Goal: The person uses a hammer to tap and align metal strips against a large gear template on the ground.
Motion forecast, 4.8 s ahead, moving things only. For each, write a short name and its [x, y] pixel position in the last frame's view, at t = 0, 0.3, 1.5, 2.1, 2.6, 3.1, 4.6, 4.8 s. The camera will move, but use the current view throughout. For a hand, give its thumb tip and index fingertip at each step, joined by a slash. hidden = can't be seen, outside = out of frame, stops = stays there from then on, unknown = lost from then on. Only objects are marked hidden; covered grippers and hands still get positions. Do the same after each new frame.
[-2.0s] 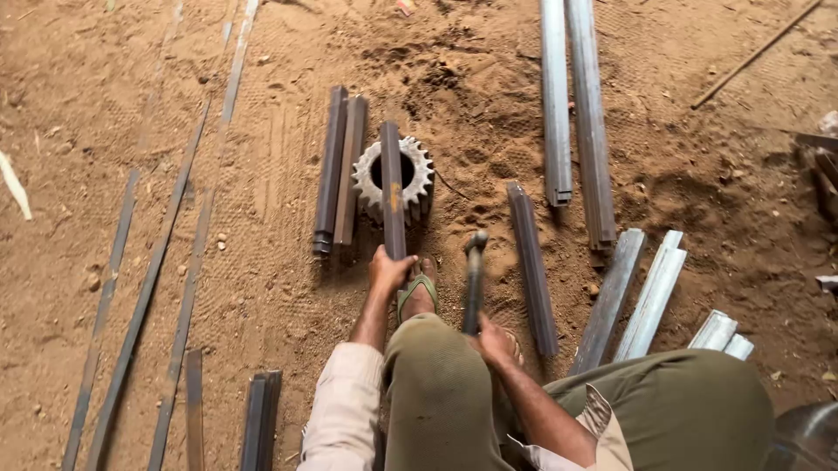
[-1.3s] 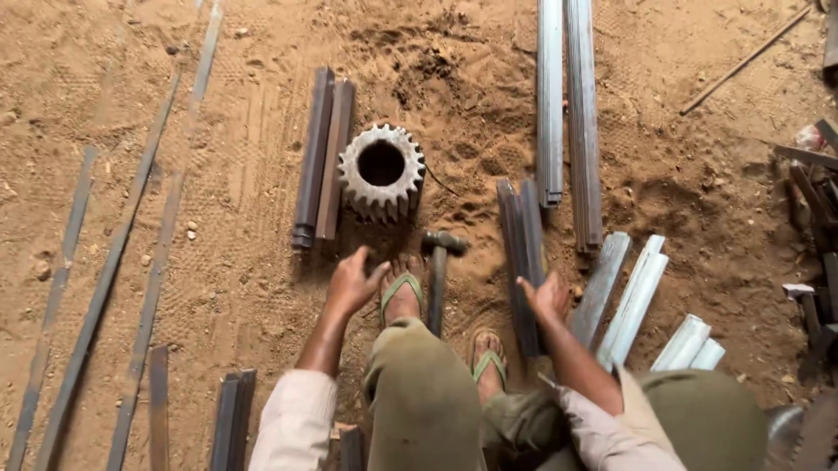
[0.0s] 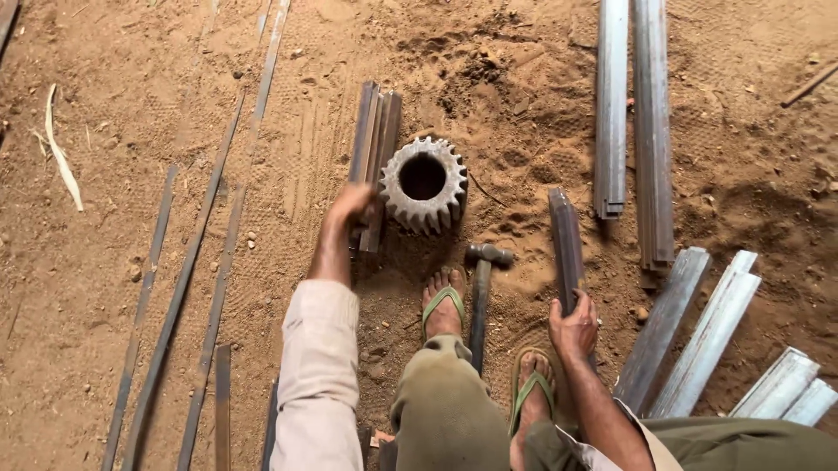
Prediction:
ball-peen hammer: [481, 301] [481, 301] [489, 283] [428, 139] [501, 292] [527, 301] [632, 385] [418, 234]
dark angle iron with rust spot: [568, 262] [567, 268] [565, 321] stops
rusty brown angle iron strip: [371, 167] [379, 156] [400, 220] [410, 217] [424, 225] [433, 178] [427, 173] [432, 179]
left hand: [374, 199]/[378, 206] [387, 199]/[387, 203] [408, 284]/[395, 293] [415, 285]/[404, 292] [426, 284]/[411, 287] [421, 186]/[453, 198] [444, 241]/[442, 249] [449, 245]/[449, 253]
right hand: [557, 303]/[580, 293] [559, 306]/[578, 296] [480, 327]/[487, 340] [445, 212]/[458, 206] [505, 314]/[536, 298] [506, 353]/[504, 358] [532, 331]/[541, 303] [449, 290]/[456, 282]

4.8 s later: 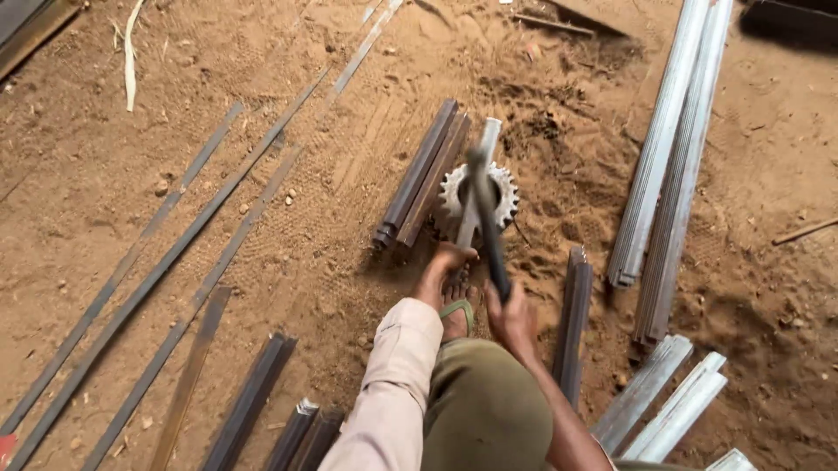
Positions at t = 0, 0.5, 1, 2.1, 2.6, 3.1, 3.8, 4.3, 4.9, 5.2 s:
ball-peen hammer: [487, 220] [749, 220] [528, 218] [530, 292] [532, 298] [532, 304] [526, 305] [646, 354] [767, 288] [521, 195]
rusty brown angle iron strip: [477, 191] [467, 211] [461, 214] [487, 199] [504, 189] [516, 173] [480, 196] [473, 199] [459, 206] [462, 202]
left hand: [476, 252]/[472, 260] [463, 274]/[464, 280] [464, 273]/[455, 272] [486, 227]/[486, 232] [493, 211]/[509, 234] [513, 176]/[527, 198] [468, 253]/[456, 252] [474, 256]/[453, 251] [452, 260]/[433, 261] [448, 261]/[433, 263]
right hand: [494, 279]/[500, 276] [642, 218]/[645, 207] [515, 288]/[523, 290] [513, 333]/[511, 347] [516, 336]/[515, 348] [514, 343]/[515, 355] [506, 346]/[507, 353] [557, 329]/[552, 311] [594, 287]/[601, 260] [516, 268]/[517, 273]

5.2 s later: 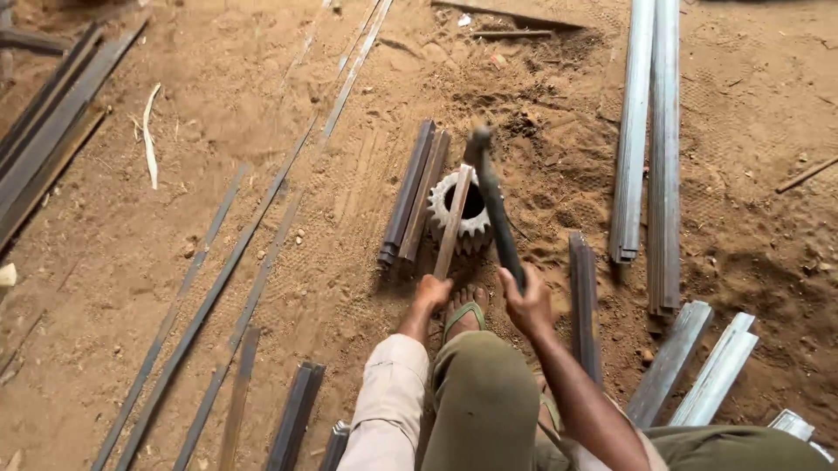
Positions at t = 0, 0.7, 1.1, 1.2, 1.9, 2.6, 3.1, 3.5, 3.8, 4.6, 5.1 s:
ball-peen hammer: [496, 207] [545, 322] [542, 319] [542, 320] [535, 317] [467, 238] [532, 183] [525, 249] [538, 314] [558, 261] [492, 219]
rusty brown angle iron strip: [453, 224] [470, 210] [476, 191] [474, 192] [455, 222] [454, 233] [459, 241] [458, 236] [475, 194] [468, 215] [465, 224]
left hand: [450, 282]/[438, 286] [467, 215]/[496, 222] [469, 184]/[495, 207] [468, 187]/[493, 210] [468, 288]/[430, 273] [470, 280]/[470, 288] [467, 303]/[465, 310] [473, 279]/[469, 289] [477, 199]/[484, 200] [469, 270]/[456, 274] [465, 273]/[454, 274]
right hand: [505, 277]/[510, 282] [524, 361]/[531, 375] [520, 365]/[526, 377] [519, 363]/[527, 380] [516, 365]/[528, 377] [486, 297]/[494, 296] [492, 266]/[506, 261] [510, 313]/[523, 303] [531, 368]/[549, 361] [532, 328]/[522, 330] [513, 276]/[516, 279]

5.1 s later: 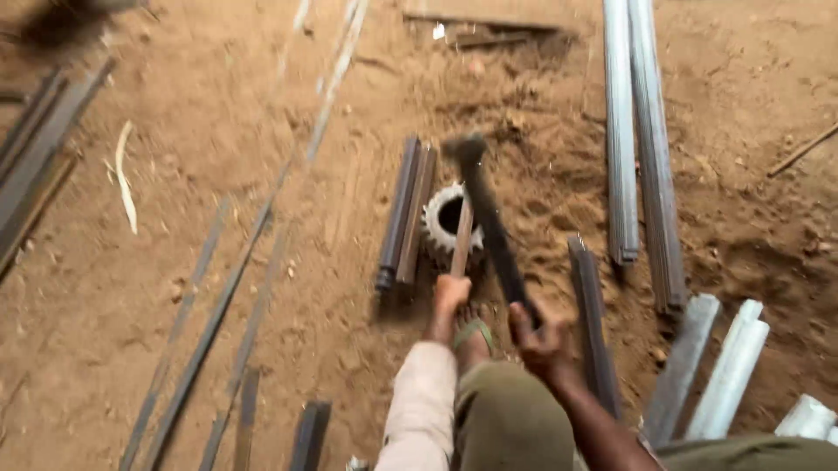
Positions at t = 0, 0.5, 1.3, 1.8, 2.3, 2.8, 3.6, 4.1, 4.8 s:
ball-peen hammer: [492, 229] [517, 241] [546, 249] [545, 305] [521, 316] [535, 311] [534, 200] [473, 222] [519, 289]
rusty brown angle iron strip: [462, 229] [462, 215] [478, 227] [509, 200] [507, 193] [462, 224] [443, 242] [445, 244] [528, 264]
left hand: [466, 280]/[454, 281] [467, 273]/[455, 279] [471, 276]/[472, 284] [467, 197]/[505, 203] [469, 183]/[491, 203] [486, 275]/[469, 279] [476, 278]/[479, 281] [471, 286]/[473, 295] [489, 220]/[490, 234]
right hand: [519, 288]/[522, 289] [531, 314]/[529, 328] [542, 315]/[540, 323] [535, 352]/[554, 355] [535, 368]/[541, 377] [528, 358]/[548, 364] [531, 291]/[523, 290] [492, 264]/[499, 267] [516, 318]/[521, 310]

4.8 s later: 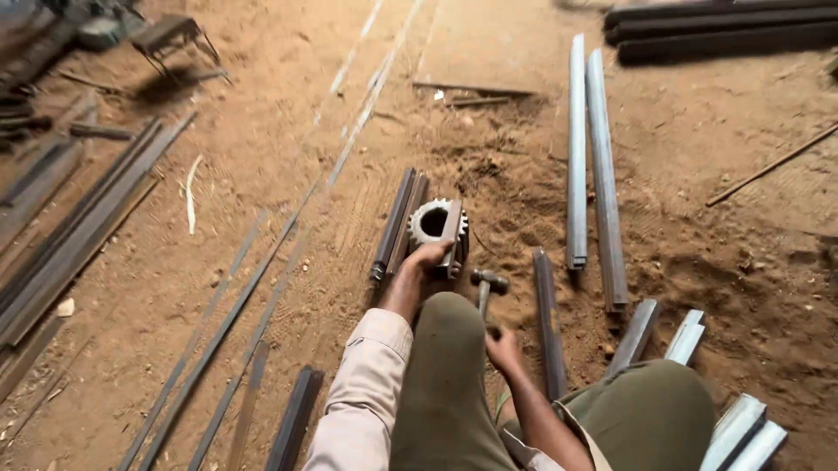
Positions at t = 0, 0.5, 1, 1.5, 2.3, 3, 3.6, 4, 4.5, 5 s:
ball-peen hammer: [484, 304] [476, 319] stops
rusty brown angle iron strip: [450, 235] [534, 239] [510, 253] [594, 371] [525, 320] [513, 317] stops
rusty brown angle iron strip: [407, 225] [407, 225] [407, 225] [407, 225] [407, 225] [407, 225] [407, 225] [411, 234] [403, 213] [375, 221]
left hand: [454, 238]/[457, 252] [514, 272]/[503, 249] [412, 275]/[403, 272] [427, 319]/[408, 304] [439, 332]/[422, 309] [460, 268]/[444, 262] [479, 251]/[480, 254] [470, 248]/[473, 250] [389, 236]/[397, 241] [341, 269]/[349, 270]
right hand: [482, 329]/[488, 324] [516, 235]/[514, 230] [512, 261]/[506, 256] [577, 416]/[598, 423] [531, 372]/[540, 354] [456, 319]/[457, 311] [398, 294]/[416, 300] [402, 295]/[415, 304] [429, 259]/[425, 258] [441, 384]/[442, 382]

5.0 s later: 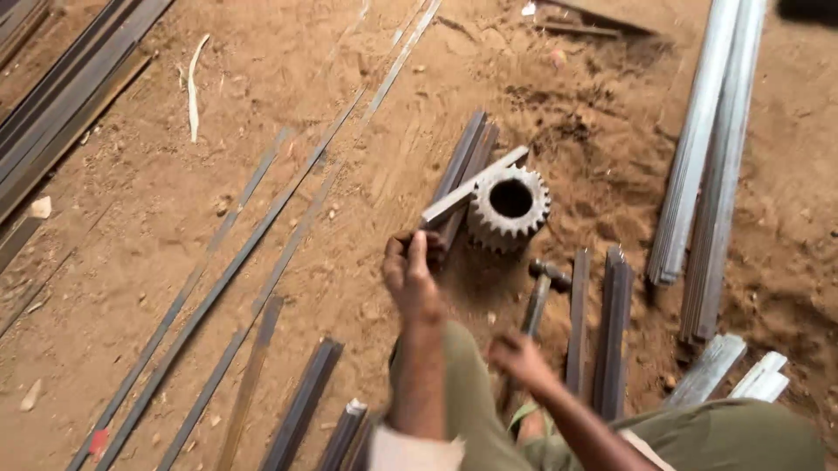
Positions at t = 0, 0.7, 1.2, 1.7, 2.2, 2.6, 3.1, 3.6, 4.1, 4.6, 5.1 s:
ball-peen hammer: [534, 314] [534, 314] [534, 314] [534, 314] [534, 314] [540, 278] [536, 279] [546, 262] [538, 235] [540, 194] [542, 269]
rusty brown angle iron strip: [474, 186] [478, 161] [460, 178] [495, 225] [508, 194] [518, 167] [520, 162] [499, 195] [499, 191] [490, 197] [489, 203]
left hand: [416, 234]/[425, 235] [433, 193]/[427, 185] [441, 250]/[423, 240] [485, 259]/[484, 270] [508, 230]/[509, 221] [519, 173]/[535, 195] [525, 166]/[538, 185] [497, 251]/[479, 253] [492, 252]/[480, 260] [480, 262]/[470, 267] [476, 253]/[454, 254]
right hand: [491, 355]/[491, 351] [567, 377]/[575, 365] [561, 365]/[565, 354] [615, 390]/[616, 377] [618, 415]/[625, 397] [539, 351]/[544, 344] [536, 340]/[524, 347] [581, 288]/[561, 288] [551, 285]/[561, 286] [538, 253]/[544, 261] [531, 324]/[534, 323]

